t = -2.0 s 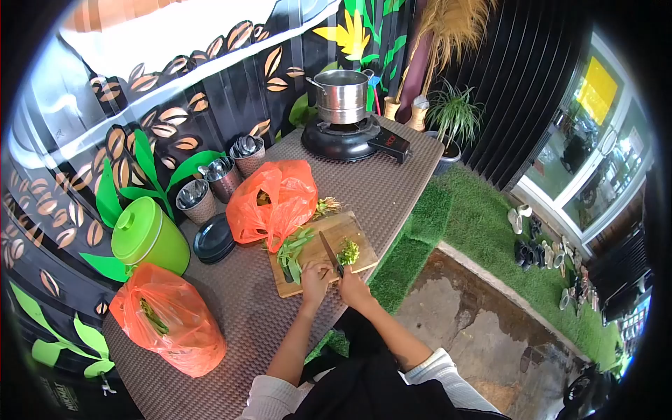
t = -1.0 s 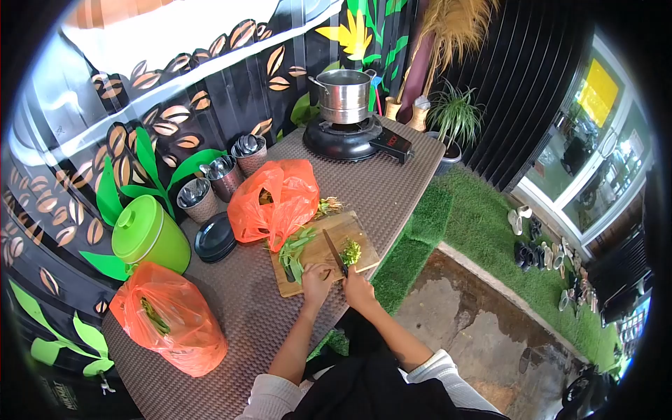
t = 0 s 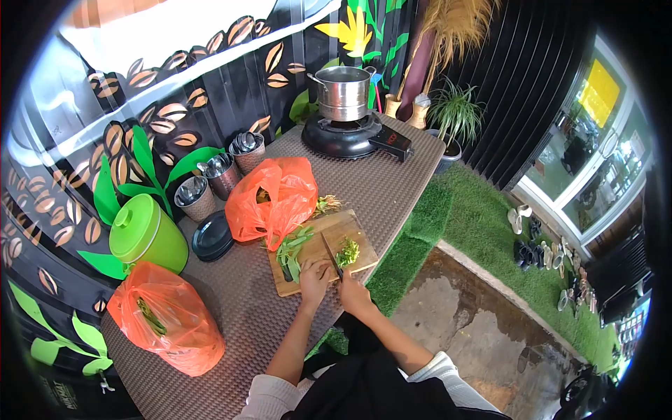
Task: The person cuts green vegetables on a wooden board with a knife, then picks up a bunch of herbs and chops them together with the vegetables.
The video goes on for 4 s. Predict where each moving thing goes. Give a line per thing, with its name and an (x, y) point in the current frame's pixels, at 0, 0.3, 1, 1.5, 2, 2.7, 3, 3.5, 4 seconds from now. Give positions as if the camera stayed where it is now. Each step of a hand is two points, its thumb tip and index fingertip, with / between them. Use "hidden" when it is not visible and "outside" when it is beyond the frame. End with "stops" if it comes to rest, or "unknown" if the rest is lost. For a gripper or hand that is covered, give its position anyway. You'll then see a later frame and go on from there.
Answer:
small bunch of long green herb leaves: hidden hidden hidden hidden (280, 253) (312, 255) (330, 273) (334, 278) (334, 284)
left hand: (328, 266)/(326, 260) (330, 269)/(330, 264) (330, 269)/(331, 263) (322, 257)/(318, 254) (281, 251)/(275, 252) (299, 240)/(297, 236) (330, 257)/(327, 255) (329, 264)/(327, 259) (330, 266)/(330, 262)

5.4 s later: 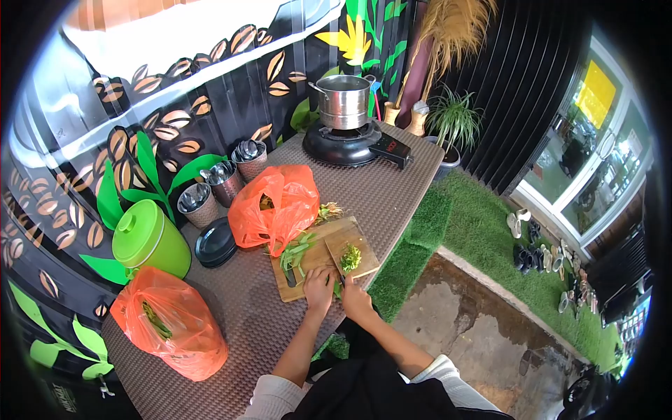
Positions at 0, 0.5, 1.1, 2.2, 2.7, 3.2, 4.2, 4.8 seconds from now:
small bunch of long green herb leaves: (337, 288) (336, 287) (334, 284) (325, 280) (325, 280) (323, 279) (329, 276) (327, 275)

